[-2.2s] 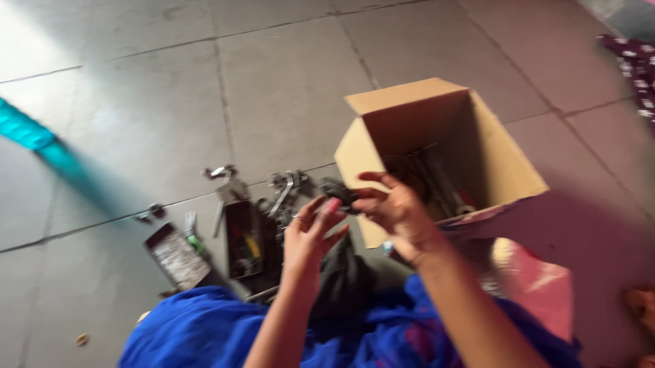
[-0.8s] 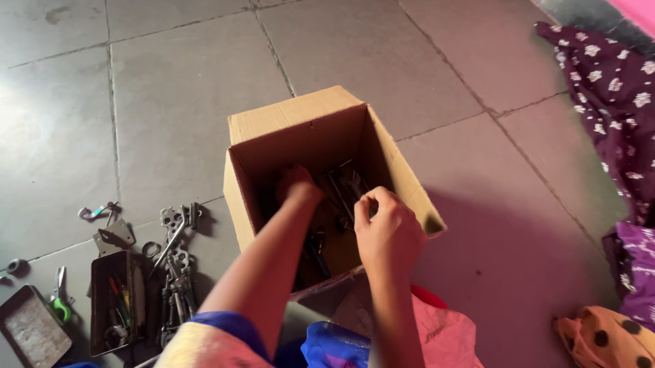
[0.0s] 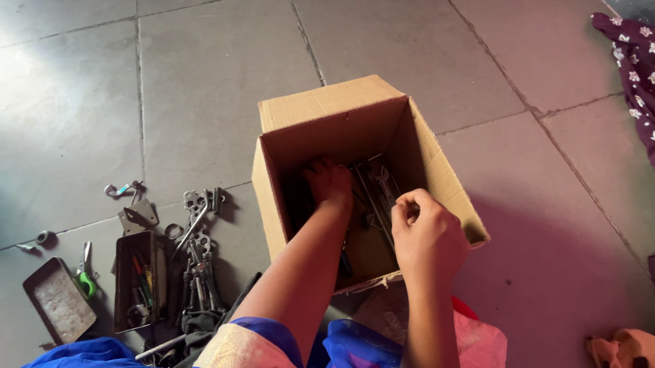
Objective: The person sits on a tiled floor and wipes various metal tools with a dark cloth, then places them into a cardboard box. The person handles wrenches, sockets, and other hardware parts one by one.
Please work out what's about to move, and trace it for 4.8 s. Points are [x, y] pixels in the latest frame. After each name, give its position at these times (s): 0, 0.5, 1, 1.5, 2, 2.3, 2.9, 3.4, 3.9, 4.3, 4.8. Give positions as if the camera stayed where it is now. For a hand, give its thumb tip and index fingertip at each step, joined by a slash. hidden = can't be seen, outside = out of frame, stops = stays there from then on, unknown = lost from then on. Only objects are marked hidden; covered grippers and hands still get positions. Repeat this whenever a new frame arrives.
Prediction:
dark wiping cloth: [233, 317] [233, 317] [233, 317] [233, 317] [230, 359] [192, 367] [192, 367] [192, 367] [192, 367] [200, 343] [193, 344]
flat metal plate with holes: [138, 216] [138, 216] [138, 216] [138, 216] [138, 216] [138, 216] [125, 220] [75, 360] [117, 341] [158, 353] [165, 303]
round dark metal sprocket: [310, 182] [318, 196] stops
left hand: [340, 176]/[336, 171] [372, 182]/[375, 168] [88, 292]/[83, 269] [57, 329]/[47, 310] outside/[1, 319] outside outside outside/[27, 325] [108, 364]/[111, 312] [115, 344]/[158, 321] [150, 317]/[192, 301]
right hand: [401, 201]/[403, 206] [402, 202]/[405, 205] [408, 198]/[412, 201] [195, 343]/[188, 317] [242, 346]/[238, 326] [133, 315]/[136, 299] [118, 223]/[128, 212] outside/[84, 353] outside/[178, 325] [212, 340]/[198, 317] outside/[177, 334]

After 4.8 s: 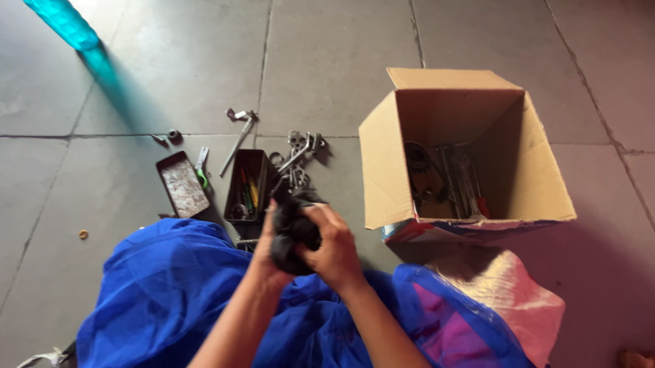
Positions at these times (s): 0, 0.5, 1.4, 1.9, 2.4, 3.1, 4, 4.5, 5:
dark wiping cloth: [295, 233] [298, 225] [286, 230] [314, 203] [332, 224] [329, 250] [378, 266] [366, 236] [348, 230]
flat metal plate with holes: [280, 194] [286, 179] [265, 183] [282, 210] [294, 203] [468, 159] [452, 154] [446, 152] [446, 152]
left hand: [270, 201]/[302, 199] [279, 182]/[311, 190] [267, 200]/[300, 196] [301, 226]/[271, 164] [315, 217]/[295, 158] [477, 180]/[485, 139] [447, 151]/[450, 147] [478, 132]/[497, 112] [243, 206]/[247, 180]
right hand: [298, 245]/[303, 212] [306, 232]/[314, 201] [296, 239]/[302, 202] [325, 221]/[326, 188] [326, 231]/[330, 202] [339, 212]/[344, 211] [322, 228]/[324, 226] [329, 217]/[330, 217] [315, 234]/[313, 215]

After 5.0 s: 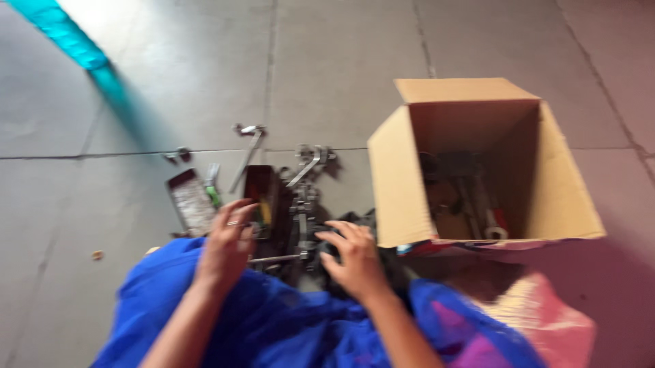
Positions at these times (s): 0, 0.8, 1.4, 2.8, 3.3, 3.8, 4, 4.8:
dark wiping cloth: [358, 250] [333, 253] [326, 254] [341, 244] [341, 244] [347, 254] [345, 257] [337, 250]
metal axle rod with nuts: hidden hidden hidden [287, 248] [304, 243] [299, 226] [299, 254] [308, 241]
left hand: [250, 229]/[254, 203] [225, 226]/[223, 205] [239, 238]/[237, 207] [290, 256]/[282, 265] [285, 261]/[278, 273] [276, 256]/[271, 275] [284, 266]/[268, 282] [286, 256]/[275, 261]
right hand: [325, 256]/[321, 236] [292, 246]/[309, 215] [277, 264]/[285, 234] [307, 275]/[291, 251] [310, 275]/[287, 252] [361, 241]/[340, 234] [344, 237]/[335, 230] [348, 229]/[343, 230]

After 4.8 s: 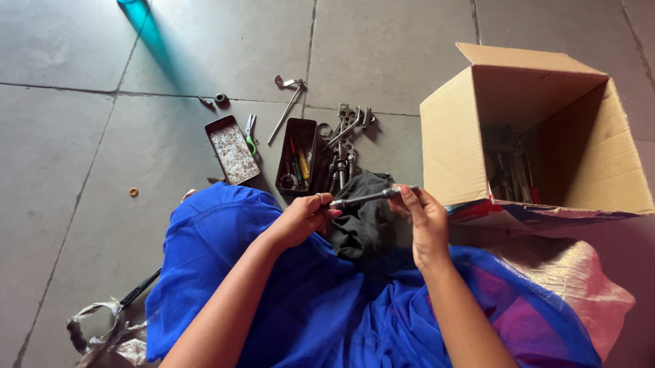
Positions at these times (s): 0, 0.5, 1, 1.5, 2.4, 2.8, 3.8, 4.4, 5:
metal axle rod with nuts: [363, 199] [364, 203] [361, 203] [357, 208] [347, 205] [355, 196] [348, 194] [347, 193] [333, 192]
left hand: [339, 212]/[326, 217] [337, 210]/[332, 207] [332, 200]/[326, 197] [331, 200]/[325, 205] [329, 165]/[349, 149] [340, 171]/[352, 168] [336, 165]/[346, 163] [333, 164]/[340, 164] [344, 194]/[351, 186]
right hand: [407, 191]/[398, 192] [403, 197]/[395, 196] [398, 201]/[394, 207] [393, 206]/[390, 211] [378, 231]/[360, 252] [378, 229]/[377, 249] [368, 225]/[366, 230] [369, 224]/[370, 230] [389, 207]/[382, 215]

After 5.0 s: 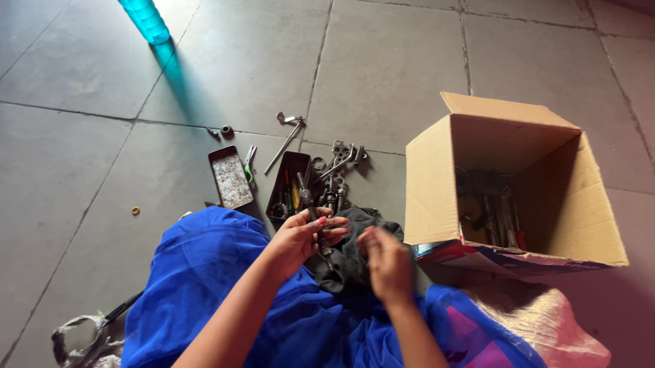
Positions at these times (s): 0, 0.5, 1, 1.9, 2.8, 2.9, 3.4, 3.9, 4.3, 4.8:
dark wiping cloth: [353, 250] [352, 240] [352, 224] [352, 229] [356, 232] [358, 227] [344, 262] [344, 264] [352, 264] [356, 295]
metal axle rod with nuts: [312, 215] [319, 225] [322, 233] [336, 208] [336, 207] [338, 199] [326, 193] [325, 198] [297, 190] [423, 201]
left hand: [322, 217]/[330, 210] [319, 229]/[333, 222] [328, 258]/[337, 229] [328, 188]/[312, 176] [360, 202]/[341, 195] [356, 206]/[355, 207] [336, 200]/[343, 204] [324, 200]/[337, 199] [281, 180]/[289, 174] [429, 169]/[449, 176]
right hand: [364, 232]/[360, 240] [378, 237]/[364, 212] [336, 239]/[330, 216] [354, 234]/[372, 208] [344, 232]/[364, 217] [346, 230]/[364, 215] [348, 238]/[342, 225] [365, 230]/[352, 226] [368, 236]/[386, 218] [358, 246]/[369, 227]

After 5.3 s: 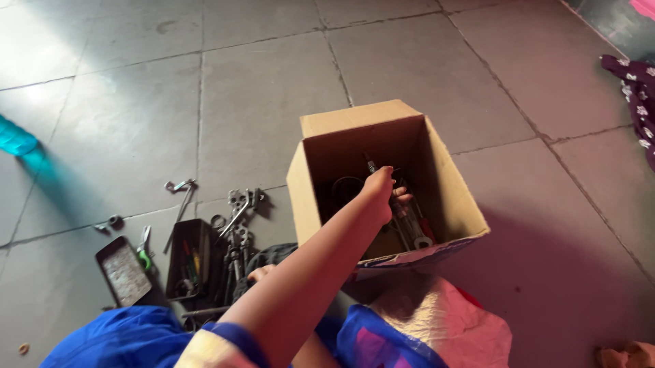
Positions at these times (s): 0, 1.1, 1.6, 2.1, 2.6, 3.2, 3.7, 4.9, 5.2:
dark wiping cloth: [274, 264] [269, 256] [267, 255] [270, 254] [270, 249] [242, 271] stops
metal axle rod with nuts: [381, 184] [398, 195] [399, 199] hidden hidden hidden hidden hidden hidden
left hand: [389, 167]/[395, 175] [407, 176]/[404, 188] [415, 204]/[404, 189] [417, 195]/[416, 197] [427, 198]/[415, 194] [312, 211]/[306, 158] [297, 215]/[293, 165] [305, 214]/[277, 165] [303, 213]/[276, 168]
right hand: [256, 282]/[255, 274] [236, 286]/[243, 263] [233, 286]/[239, 265] [237, 285]/[242, 267] [252, 289]/[253, 280] [389, 194]/[389, 186] [401, 183]/[401, 175] [333, 207]/[336, 214] [355, 199]/[359, 199]

